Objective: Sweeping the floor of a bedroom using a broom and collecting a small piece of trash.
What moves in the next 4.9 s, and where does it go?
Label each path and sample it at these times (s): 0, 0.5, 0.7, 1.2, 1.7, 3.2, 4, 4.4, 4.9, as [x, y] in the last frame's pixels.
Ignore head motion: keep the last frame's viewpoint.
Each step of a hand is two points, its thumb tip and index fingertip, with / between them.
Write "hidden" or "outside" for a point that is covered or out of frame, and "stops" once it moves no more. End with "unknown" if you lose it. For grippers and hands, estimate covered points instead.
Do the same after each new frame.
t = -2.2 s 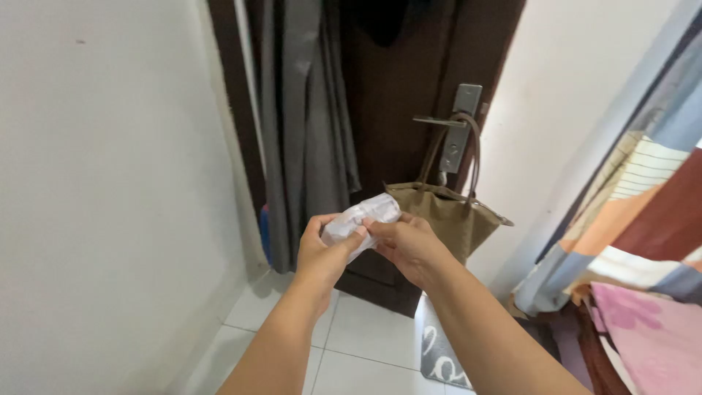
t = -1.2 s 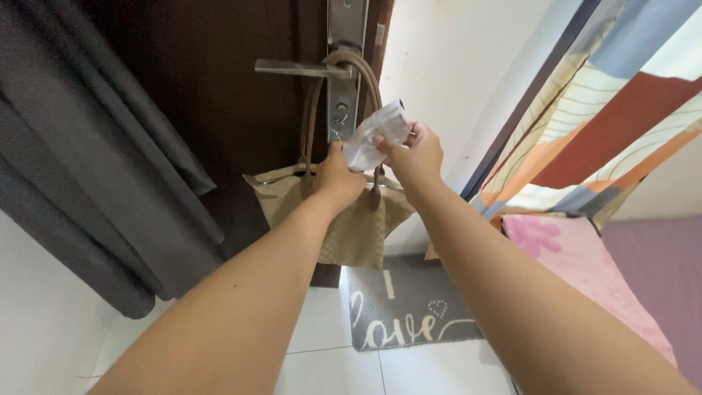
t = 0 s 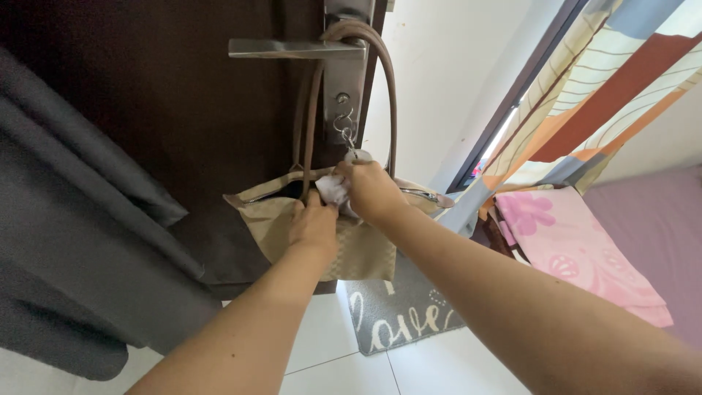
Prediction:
crumpled white plastic wrapper: [333, 191] hidden hidden hidden [344, 210] [344, 210] hidden hidden hidden
tan tote bag with brown handles: [338, 236] [338, 241] [340, 244] [345, 250] [345, 240] [345, 240] hidden hidden hidden
dark brown wooden door: [197, 110] [197, 110] [197, 110] [197, 110] [238, 61] outside outside outside outside
left hand: [329, 231]/[334, 214] [329, 245]/[332, 225] [327, 242]/[332, 222] [341, 213]/[343, 199] [365, 79]/[312, 32] [316, 301]/[229, 238] [366, 279]/[264, 236] [428, 113]/[409, 131] [346, 54]/[322, 69]
right hand: [353, 185]/[338, 172] [336, 198]/[329, 191] [341, 225]/[346, 218] [347, 220]/[342, 209] outside [275, 229]/[342, 172] [321, 237]/[332, 194] [421, 112]/[401, 110] [350, 59]/[338, 61]

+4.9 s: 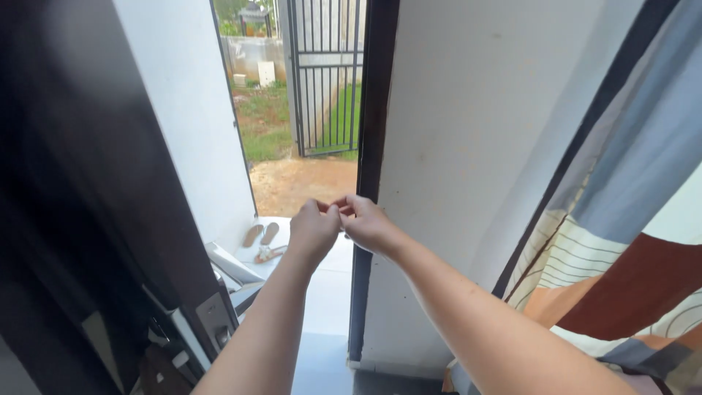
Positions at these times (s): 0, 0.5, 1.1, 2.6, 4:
broom with orange handle and green head: hidden hidden hidden [408, 148] [347, 115]
left hand: [334, 207]/[324, 211] [321, 165]/[323, 175] [307, 122]/[314, 129] [400, 131]/[409, 133] [381, 112]/[393, 107]
right hand: [335, 211]/[333, 208] [328, 167]/[328, 158] [309, 133]/[310, 117] [374, 143]/[399, 138] [375, 68]/[388, 70]

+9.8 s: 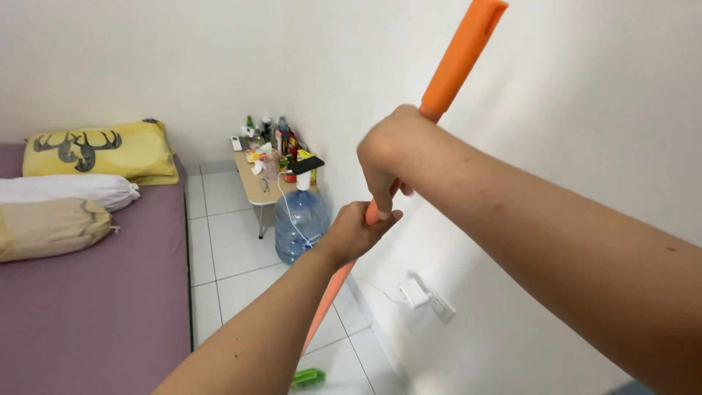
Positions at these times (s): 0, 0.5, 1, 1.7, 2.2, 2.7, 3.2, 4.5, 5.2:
broom with orange handle and green head: [367, 219] [279, 152] [267, 110] [267, 123] [243, 143] [240, 134] [243, 151] [257, 185] [235, 172]
left hand: [399, 216]/[384, 230] [298, 169]/[290, 169] [278, 126]/[275, 129] [273, 136]/[276, 134] [248, 157]/[248, 154] [246, 143]/[244, 143] [251, 162]/[254, 161] [279, 202]/[273, 204] [238, 179]/[238, 176]
right hand: [392, 202]/[397, 182] [290, 131]/[298, 126] [270, 98]/[281, 89] [273, 114]/[278, 113] [243, 138]/[246, 136] [235, 127]/[243, 128] [240, 145]/[250, 152] [273, 186]/[278, 193] [233, 166]/[234, 172]

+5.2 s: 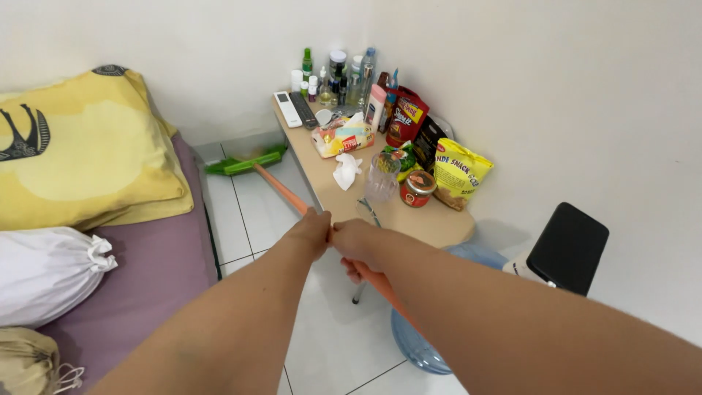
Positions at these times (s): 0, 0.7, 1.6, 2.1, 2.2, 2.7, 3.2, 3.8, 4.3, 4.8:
broom with orange handle and green head: [327, 230] [392, 351] outside outside outside hidden outside hidden hidden hidden
left hand: [330, 241]/[325, 227] [388, 352]/[385, 331] outside outside outside unknown
right hand: [328, 231]/[330, 246] [417, 390]/[398, 386] outside unknown

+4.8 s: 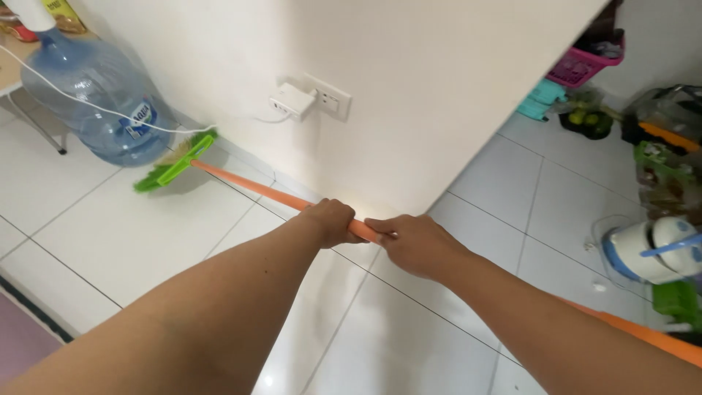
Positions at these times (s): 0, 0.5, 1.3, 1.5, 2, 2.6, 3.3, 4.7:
broom with orange handle and green head: [346, 223] [295, 206] [602, 368] [623, 363] [380, 328] outside outside outside
left hand: [369, 245]/[343, 237] [311, 219]/[293, 209] outside/[575, 376] [656, 388]/[590, 365] [400, 335]/[367, 325] outside/[274, 392] outside outside
right hand: [385, 236]/[371, 227] [319, 217]/[305, 205] outside/[653, 386] outside/[689, 382] [431, 360]/[407, 334] outside outside outside

